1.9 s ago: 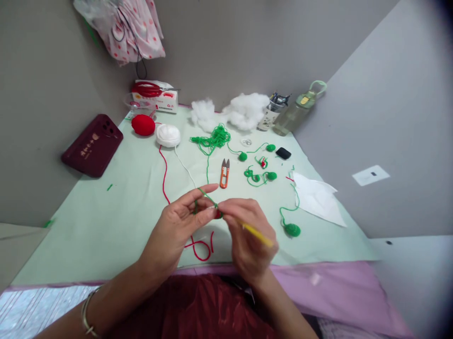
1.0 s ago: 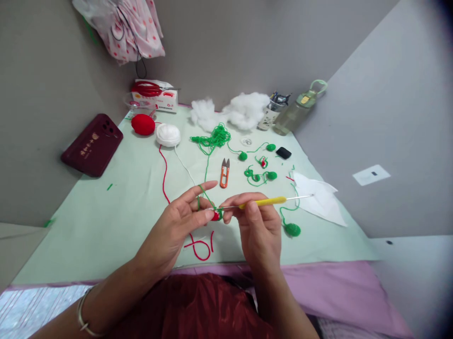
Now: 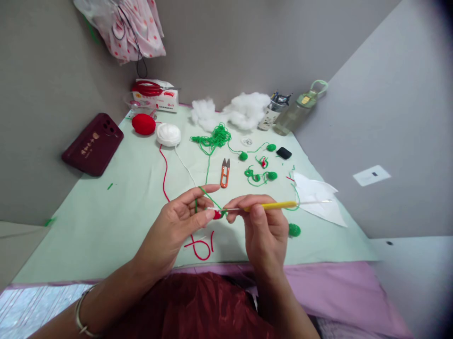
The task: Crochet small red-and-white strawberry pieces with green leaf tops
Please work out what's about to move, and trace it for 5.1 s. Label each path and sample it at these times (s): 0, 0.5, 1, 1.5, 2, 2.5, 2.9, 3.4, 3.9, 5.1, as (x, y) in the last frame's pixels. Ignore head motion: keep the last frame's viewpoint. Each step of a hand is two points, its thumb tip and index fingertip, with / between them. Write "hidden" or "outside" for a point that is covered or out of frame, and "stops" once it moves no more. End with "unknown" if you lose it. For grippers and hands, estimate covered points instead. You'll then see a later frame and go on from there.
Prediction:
yellow-handled crochet hook: (273, 205) (235, 265) (251, 240) (262, 209) (262, 197) (264, 200) (233, 259) (260, 221) (260, 210) (260, 210)
right hand: (254, 203)/(240, 207) (219, 229)/(209, 218) (223, 218)/(215, 206) (238, 204)/(226, 202) (254, 195)/(242, 203) (251, 198)/(238, 203) (221, 226)/(207, 217) (230, 212)/(219, 204) (235, 205)/(226, 203) (239, 203)/(226, 206)

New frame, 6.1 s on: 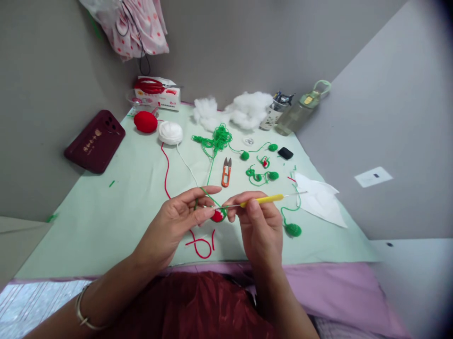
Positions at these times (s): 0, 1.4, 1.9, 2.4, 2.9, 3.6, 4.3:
yellow-handled crochet hook: (263, 200) (250, 238) (297, 250) (260, 204) (277, 220) (277, 230) (229, 266)
red, white and green crochet piece: (218, 215) (215, 215) (226, 246) (217, 217) (217, 214) stops
left hand: (219, 205)/(221, 190) (219, 200)/(223, 188) (219, 260)/(268, 253) (214, 207)/(217, 192) (216, 207)/(216, 191) (215, 207)/(213, 183) (217, 208)/(215, 184)
right hand: (249, 197)/(235, 201) (229, 214)/(219, 206) (262, 265)/(252, 268) (243, 203)/(232, 205) (248, 213)/(233, 210) (243, 219)/(228, 215) (218, 226)/(205, 218)

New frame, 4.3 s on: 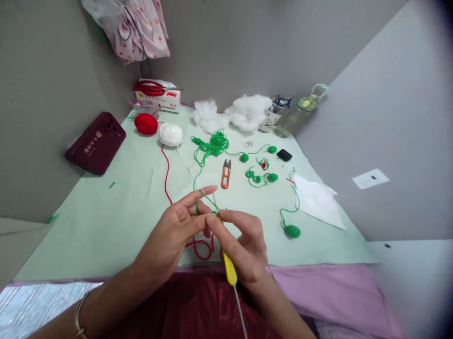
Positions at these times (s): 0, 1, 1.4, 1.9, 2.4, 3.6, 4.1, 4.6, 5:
yellow-handled crochet hook: (229, 267) (280, 247) (262, 216) (271, 211) (264, 201) (235, 276) (250, 259) (276, 220) (264, 222)
red, white and green crochet piece: (215, 216) (204, 202) (216, 218) (208, 207) (215, 212) (212, 205) (211, 204) (211, 211) (220, 219)
left hand: (218, 210)/(216, 186) (197, 207)/(214, 184) (216, 211)/(220, 188) (213, 201)/(215, 184) (216, 204)/(219, 189) (214, 203)/(210, 182) (213, 202)/(207, 181) (213, 204)/(215, 183) (224, 209)/(222, 180)
right hand: (218, 228)/(206, 219) (243, 231)/(235, 222) (238, 210)/(228, 209) (248, 206)/(237, 204) (249, 200)/(235, 203) (217, 234)/(204, 228) (225, 225)/(213, 215) (252, 212)/(241, 208) (236, 212)/(226, 209)

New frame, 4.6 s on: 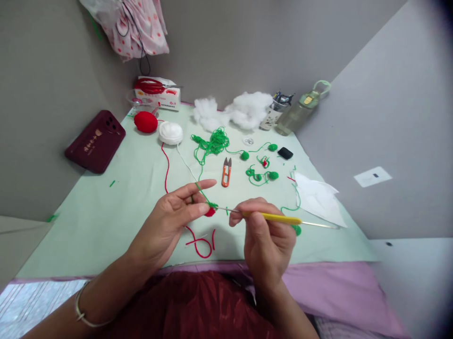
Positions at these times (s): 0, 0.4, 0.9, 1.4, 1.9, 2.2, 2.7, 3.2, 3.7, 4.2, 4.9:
yellow-handled crochet hook: (276, 218) (265, 220) (260, 203) (272, 209) (263, 201) (277, 206) (275, 208) (273, 209) (271, 205) (272, 217) (263, 223)
red, white and green crochet piece: (211, 209) (220, 217) (222, 219) (210, 205) (216, 209) (213, 207) (213, 210) (216, 216) (209, 214) (206, 213) (214, 216)
left hand: (213, 202)/(214, 182) (224, 207)/(222, 178) (226, 214)/(225, 184) (217, 196)/(216, 176) (220, 197)/(221, 180) (219, 196)/(219, 184) (221, 200)/(219, 196) (223, 203)/(218, 181) (220, 202)/(221, 180) (221, 199)/(223, 183) (227, 203)/(222, 181)
right hand: (252, 210)/(241, 207) (236, 210)/(226, 208) (244, 200)/(236, 197) (244, 202)/(232, 200) (243, 196)/(233, 196) (256, 199)/(247, 200) (252, 200)/(242, 201) (247, 202)/(237, 202) (252, 199)/(242, 201) (242, 207)/(233, 202) (233, 209)/(227, 202)

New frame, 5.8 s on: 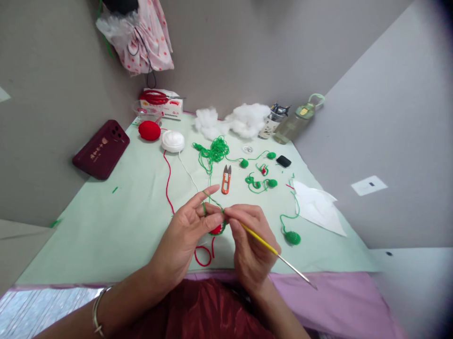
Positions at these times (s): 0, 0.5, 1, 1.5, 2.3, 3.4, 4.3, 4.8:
yellow-handled crochet hook: (259, 239) (259, 226) (264, 223) (263, 220) (260, 222) (277, 212) (263, 254) (256, 245)
red, white and green crochet piece: (217, 227) (217, 227) (214, 223) (212, 228) (211, 227) (221, 214) (219, 209) (223, 212)
right hand: (232, 219)/(225, 208) (230, 217)/(221, 211) (238, 213)/(227, 214) (233, 214)/(223, 210) (236, 213)/(225, 211) (256, 203)/(246, 204) (236, 231)/(225, 225) (231, 220)/(223, 214)

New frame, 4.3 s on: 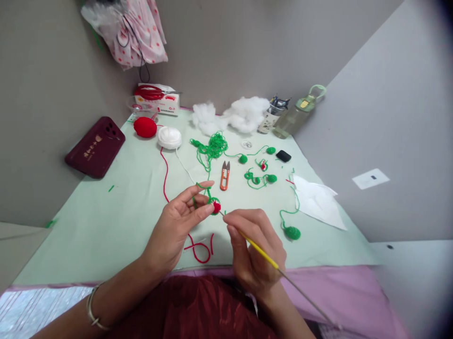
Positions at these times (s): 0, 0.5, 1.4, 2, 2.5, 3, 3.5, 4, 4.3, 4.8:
yellow-handled crochet hook: (260, 251) (253, 242) (263, 225) (265, 228) (260, 216) (254, 211) (250, 219) (261, 262) (266, 225) (269, 207)
red, white and green crochet piece: (215, 206) (220, 209) (221, 212) (219, 217) (220, 223) (221, 227) (219, 223) (225, 217) (222, 219) (215, 221)
left hand: (217, 201)/(213, 182) (220, 205)/(213, 179) (219, 206)/(221, 191) (214, 211)/(220, 198) (212, 223)/(223, 204) (215, 229)/(223, 198) (219, 224)/(219, 191) (228, 228)/(220, 183) (227, 223)/(222, 185) (215, 222)/(226, 203)
right hand: (232, 228)/(221, 222) (228, 217)/(218, 211) (234, 215)/(230, 212) (234, 219)/(229, 216) (234, 217)/(227, 218) (235, 216)/(228, 220) (228, 218)/(221, 218) (229, 226)/(227, 221) (239, 217)/(231, 216) (259, 204)/(248, 213)

